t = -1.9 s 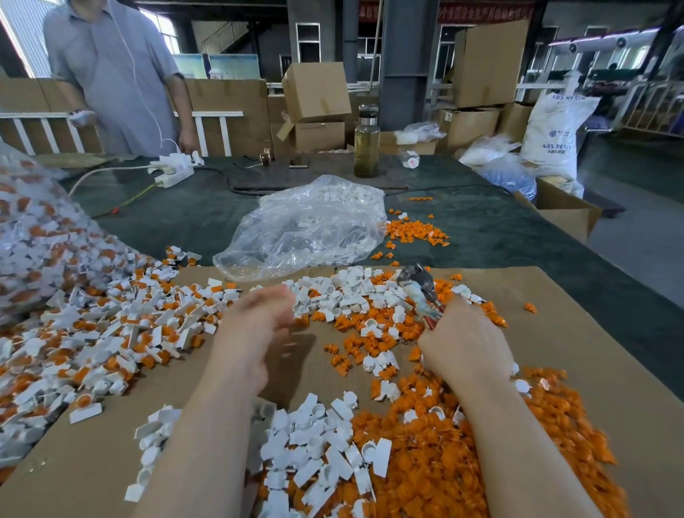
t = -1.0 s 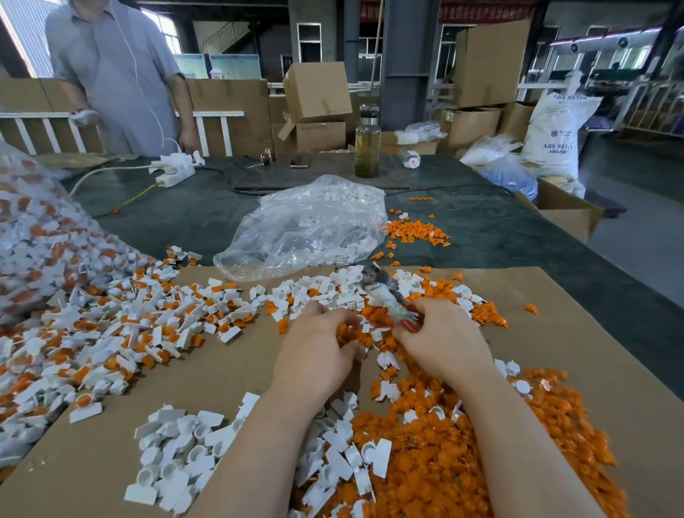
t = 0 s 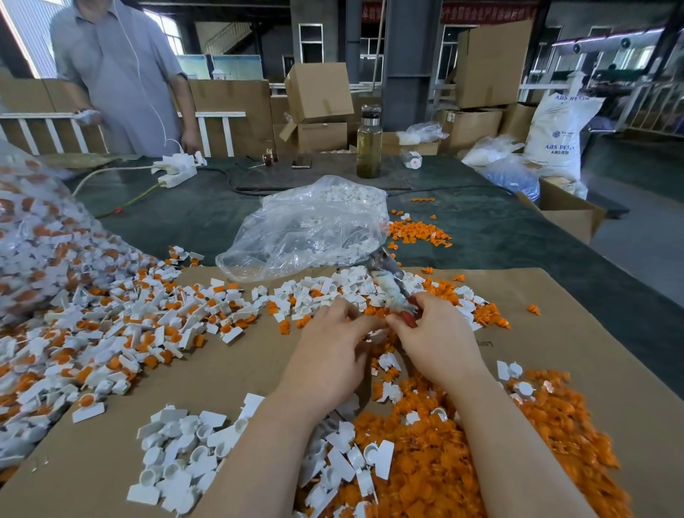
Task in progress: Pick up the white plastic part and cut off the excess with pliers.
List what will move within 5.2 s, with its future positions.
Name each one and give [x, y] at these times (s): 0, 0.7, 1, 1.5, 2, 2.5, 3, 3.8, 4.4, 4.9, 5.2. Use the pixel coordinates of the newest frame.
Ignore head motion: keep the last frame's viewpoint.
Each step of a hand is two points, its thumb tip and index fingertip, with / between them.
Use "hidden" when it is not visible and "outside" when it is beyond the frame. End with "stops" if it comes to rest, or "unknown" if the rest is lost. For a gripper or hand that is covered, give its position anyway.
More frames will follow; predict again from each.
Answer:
pliers with taped red handles: [395, 294] [399, 285] [395, 280] [396, 274] [384, 282] [381, 282] [388, 280] [389, 277] [387, 292] [372, 312] [365, 312]
small white plastic part: hidden hidden [354, 332] [357, 311] [359, 302] [358, 299] [343, 288] [357, 293] [330, 281] [322, 281] [318, 282]
small orange plastic insert: hidden hidden hidden hidden [369, 301] [369, 299] [352, 290] [364, 294] [340, 282] [332, 282] [327, 282]
left hand: [369, 338]/[389, 312] [381, 351]/[384, 329] [369, 328]/[360, 335] [358, 305]/[351, 307] [366, 306]/[360, 306] [367, 302]/[362, 305] [349, 291]/[344, 294] [363, 292]/[356, 299] [335, 287]/[335, 289] [329, 285]/[329, 285] [324, 285]/[325, 285]
right hand: [387, 310]/[400, 310] [388, 305]/[397, 297] [386, 303]/[394, 281] [378, 297]/[385, 281] [372, 302]/[375, 287] [372, 303]/[369, 295] [374, 308]/[370, 300] [369, 291]/[375, 307] [372, 332]/[371, 324] [370, 352]/[362, 346] [376, 345]/[359, 347]

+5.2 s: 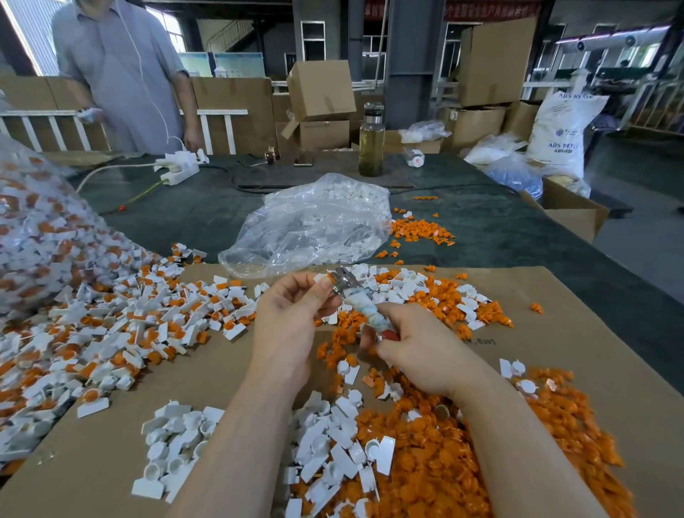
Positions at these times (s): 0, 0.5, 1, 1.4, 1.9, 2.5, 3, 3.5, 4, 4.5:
pliers with taped red handles: [368, 309] [410, 288] [363, 318] [363, 324] [413, 275] [403, 276] [409, 269] [400, 272] [397, 275] [393, 275]
small white plastic part: [322, 279] [226, 301] hidden hidden hidden hidden hidden hidden hidden hidden
small orange plastic insert: [330, 279] [232, 294] hidden hidden hidden hidden hidden hidden hidden hidden
small white plastic part: hidden hidden hidden hidden hidden hidden hidden [347, 289] [353, 282] [364, 286]
left hand: [327, 282]/[329, 281] [222, 302]/[227, 298] [232, 296]/[234, 291] [308, 295]/[314, 289] [367, 334]/[370, 322] [361, 317]/[367, 312] [348, 287]/[346, 290] [353, 291]/[344, 288] [361, 292]/[354, 285] [371, 291]/[368, 288]
right hand: [379, 341]/[362, 343] [404, 305]/[409, 317] [367, 333]/[371, 327] [370, 338]/[376, 335] [390, 294]/[401, 304] [387, 300]/[388, 293] [383, 289]/[389, 292] [376, 294]/[381, 294] [373, 288]/[384, 292] [373, 287]/[386, 289]

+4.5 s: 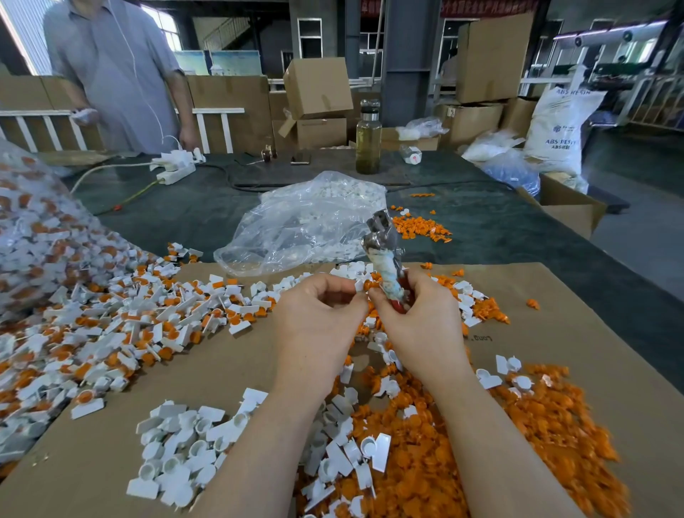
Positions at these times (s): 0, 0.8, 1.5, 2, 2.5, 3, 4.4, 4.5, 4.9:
pliers with taped red handles: [388, 273] [382, 273] [385, 280] [385, 300] [372, 306] [372, 303] [383, 296] [381, 292] [397, 278]
small white plastic part: [359, 285] [362, 290] [338, 281] [327, 275] [323, 276] [297, 278] hidden hidden hidden
small orange plastic insert: [370, 286] [371, 292] [348, 280] [339, 275] [333, 275] [306, 273] hidden hidden hidden
left hand: [366, 290]/[363, 287] [368, 294]/[364, 297] [347, 285]/[341, 285] [339, 282]/[335, 278] [336, 283]/[332, 278] [308, 279]/[311, 277] [351, 323]/[354, 325] [364, 315]/[364, 312] [369, 318]/[374, 309]
right hand: [369, 286]/[381, 287] [370, 293]/[381, 301] [370, 311]/[372, 309] [371, 338]/[366, 322] [379, 345]/[362, 338] [372, 328]/[370, 328] [375, 315]/[390, 324] [370, 312]/[389, 321] [384, 297]/[392, 308]

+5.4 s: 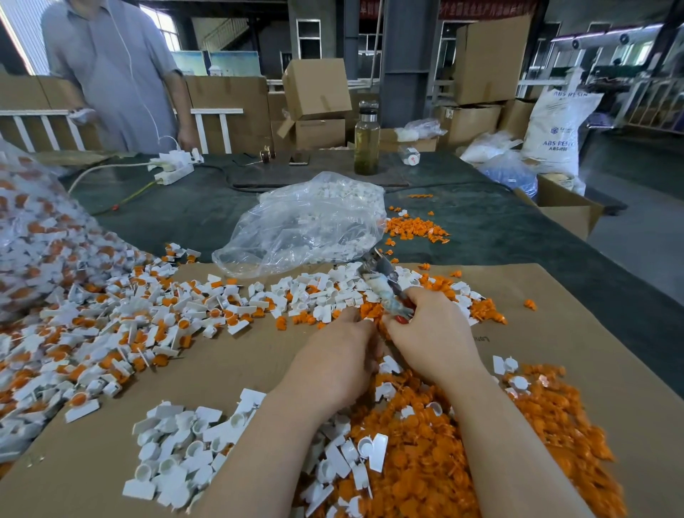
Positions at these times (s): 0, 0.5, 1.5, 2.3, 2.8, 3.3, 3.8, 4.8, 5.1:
pliers with taped red handles: [388, 294] [405, 280] [404, 272] [401, 268] [391, 269] [391, 271] [377, 301] [379, 315] [380, 335]
small white plastic part: hidden hidden [347, 306] [357, 281] [360, 280] [345, 278] [327, 268] [232, 293] hidden
small orange plastic insert: hidden hidden hidden [371, 280] [370, 280] [354, 279] [338, 268] [237, 287] hidden
left hand: [375, 351]/[374, 343] [371, 337]/[382, 326] [373, 306]/[363, 300] [364, 287]/[361, 285] [368, 284]/[365, 280] [351, 277]/[350, 280] [333, 269]/[333, 269] [231, 292]/[237, 287] [173, 326]/[185, 314]
right hand: [388, 312]/[397, 317] [398, 299]/[402, 298] [385, 286]/[388, 288] [373, 279]/[383, 279] [368, 281]/[377, 280] [370, 299]/[368, 289] [364, 343]/[356, 326] [370, 333]/[384, 318] [369, 353]/[388, 326]

